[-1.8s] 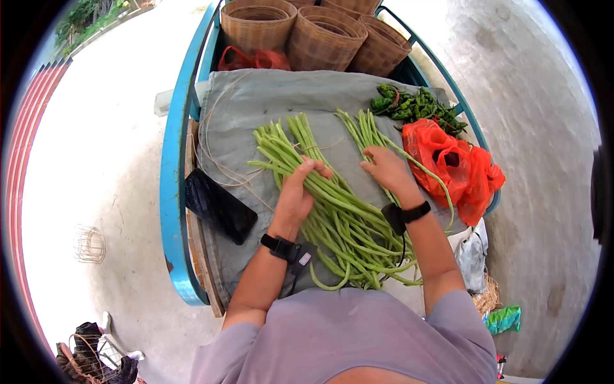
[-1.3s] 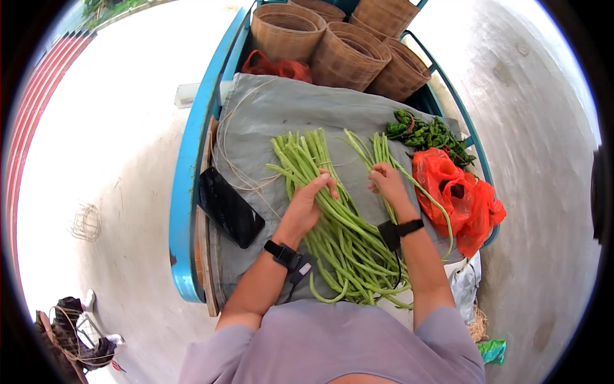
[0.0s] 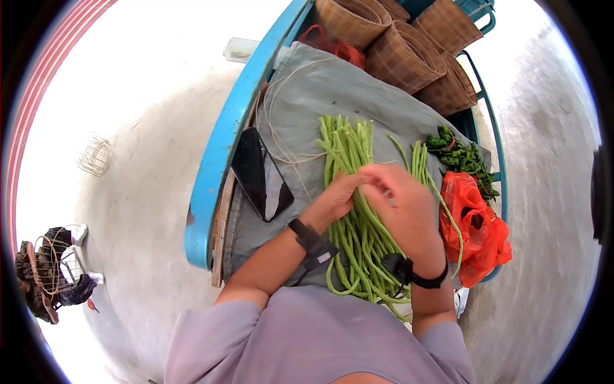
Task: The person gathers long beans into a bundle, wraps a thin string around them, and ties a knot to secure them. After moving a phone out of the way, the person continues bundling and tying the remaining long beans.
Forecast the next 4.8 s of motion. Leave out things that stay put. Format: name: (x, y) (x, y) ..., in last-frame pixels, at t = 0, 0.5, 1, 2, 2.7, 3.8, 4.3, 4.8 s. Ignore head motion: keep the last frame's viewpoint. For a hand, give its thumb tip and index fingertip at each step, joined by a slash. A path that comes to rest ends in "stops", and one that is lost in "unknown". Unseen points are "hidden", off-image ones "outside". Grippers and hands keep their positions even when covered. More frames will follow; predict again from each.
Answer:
bundle of long beans: (365, 204) (362, 174) (371, 208) (373, 218) (371, 218) (368, 213) (370, 209) (372, 210)
thin beige string: (296, 158) (296, 157) (397, 169) (341, 183) (358, 193) (377, 195) (388, 177) (392, 176)
left hand: (370, 175)/(376, 169) (374, 171)/(377, 167) (379, 182)/(385, 175) (382, 181)/(388, 190) (379, 209)/(387, 212) (375, 166)/(383, 175) (376, 172)/(381, 178) (381, 173)/(388, 178)
right hand: (369, 189)/(368, 176) (304, 147)/(307, 145) (414, 175)/(410, 171) (380, 173)/(370, 169) (361, 202)/(343, 187) (388, 200)/(388, 189) (401, 179)/(401, 176) (395, 181)/(390, 173)

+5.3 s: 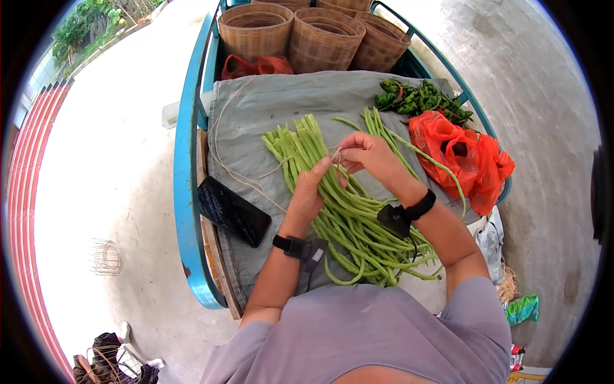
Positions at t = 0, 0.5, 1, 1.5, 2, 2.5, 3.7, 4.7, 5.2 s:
bundle of long beans: (336, 194) (348, 192) (335, 196) (313, 199) (280, 213) (287, 189) (334, 172) (305, 153) (305, 153)
bundle of long beans: (391, 146) (391, 146) (391, 146) (391, 146) (391, 146) (391, 146) (391, 146) (402, 167) (396, 161)
thin beige string: (336, 156) (335, 154) (321, 161) (315, 171) (319, 171) (317, 161) (338, 136) stops
left hand: (325, 159)/(339, 159) (328, 159)/(332, 153) (301, 153)/(319, 150) (310, 158)/(319, 160) (314, 156)/(319, 156) (297, 158)/(301, 149) (322, 166)/(323, 163) (321, 163)/(322, 161) (352, 171)/(362, 173)
right hand: (344, 153)/(341, 151) (346, 147)/(344, 143) (339, 148)/(339, 144) (323, 150)/(324, 149) (322, 153)/(323, 152) (343, 154)/(349, 156) (346, 153)/(352, 135) (394, 153)/(395, 150) (396, 171)/(404, 162)

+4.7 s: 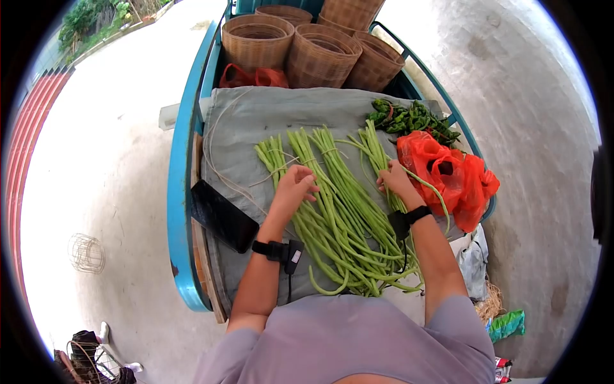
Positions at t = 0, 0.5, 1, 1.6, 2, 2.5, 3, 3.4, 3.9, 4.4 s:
bundle of long beans: (389, 182) (383, 174) (338, 192) (332, 185) (321, 192) (319, 197) (327, 183) (318, 187) (313, 193) (311, 197)
left hand: (311, 175)/(312, 173) (341, 183)/(350, 186) (317, 169)/(335, 161) (309, 165)/(331, 159) (313, 169)/(333, 164) (310, 168)/(325, 171) (310, 168)/(326, 171) (310, 171)/(324, 168) (316, 171)/(327, 170) (298, 168)/(313, 167)
right hand: (381, 170)/(382, 167) (383, 185)/(390, 177) (364, 222)/(366, 211) (364, 207)/(364, 203) (356, 211)/(360, 202) (346, 215)/(352, 192) (352, 194)/(358, 179) (347, 190)/(348, 184) (332, 196)/(336, 187) (346, 200)/(349, 193)

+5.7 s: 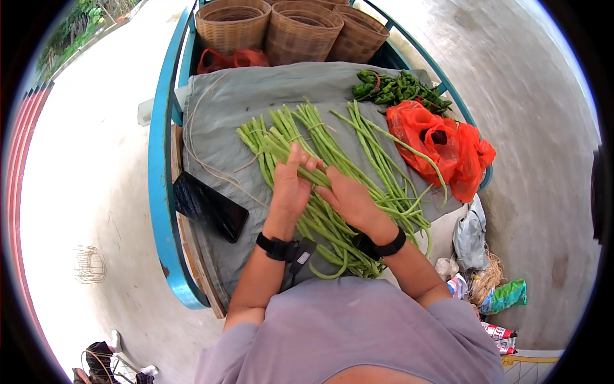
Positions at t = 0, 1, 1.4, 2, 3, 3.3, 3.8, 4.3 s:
right hand: (317, 193)/(325, 172) (348, 182)/(348, 175) (345, 190)/(344, 182) (369, 158)/(376, 154) (362, 197)/(356, 184) (375, 157)/(376, 143) (368, 149)/(377, 147) (359, 160)/(362, 154)

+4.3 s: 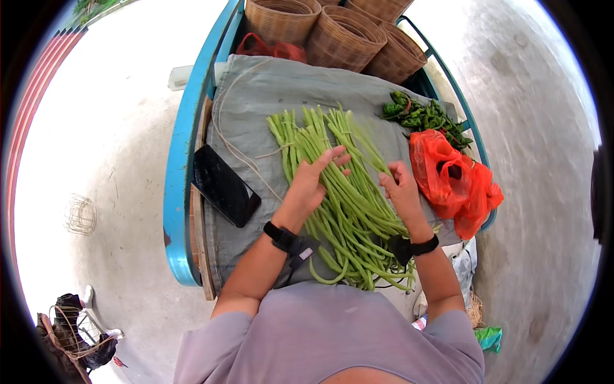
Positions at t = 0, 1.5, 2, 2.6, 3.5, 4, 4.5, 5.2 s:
left hand: (328, 150)/(336, 147) (336, 156)/(338, 146) (329, 151)/(337, 148) (326, 153)/(334, 149) (330, 152)/(342, 150) (328, 151)/(337, 152) (327, 151)/(334, 154) (344, 162)/(344, 155)
right hand: (381, 175)/(384, 170) (349, 157)/(346, 160) (343, 159)/(342, 154) (359, 185)/(362, 181) (360, 184)/(361, 178) (359, 183)/(359, 174) (341, 202)/(353, 162) (343, 200)/(356, 153)

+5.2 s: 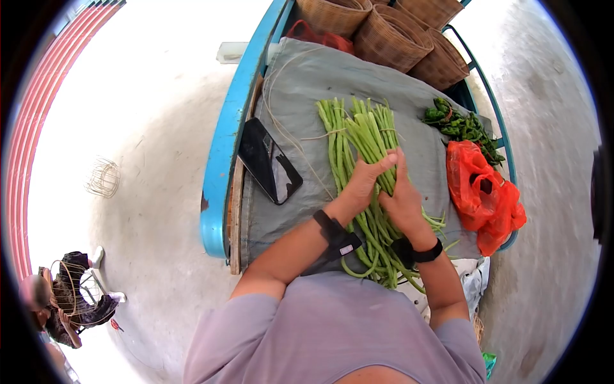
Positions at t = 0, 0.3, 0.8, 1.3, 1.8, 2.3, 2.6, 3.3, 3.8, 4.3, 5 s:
bundle of long beans: (386, 180) (387, 182) (370, 149) (369, 169) (399, 185) (402, 189) (392, 192) (395, 189) (392, 190) (388, 190) (384, 194)
thin beige string: (279, 126) (279, 126) (282, 130) (311, 85) (426, 158) (425, 163) (381, 159) (397, 166) (394, 168) (389, 167) (394, 167)
left hand: (392, 155)/(392, 148) (385, 153)/(390, 151) (377, 153)/(377, 163) (377, 161)/(383, 162) (410, 163)/(413, 149) (413, 162)/(413, 153) (401, 161)/(402, 158) (383, 134)/(412, 170) (381, 135)/(410, 169) (376, 141)/(401, 157) (374, 142)/(398, 151)
right hand: (384, 193)/(403, 149) (393, 197)/(393, 155) (292, 136)/(293, 132) (325, 110)/(326, 107) (441, 173)/(435, 168) (445, 169)/(440, 161) (417, 157)/(414, 143) (401, 145)/(391, 138) (398, 155)/(392, 150) (416, 153)/(413, 149) (404, 160)/(391, 151)

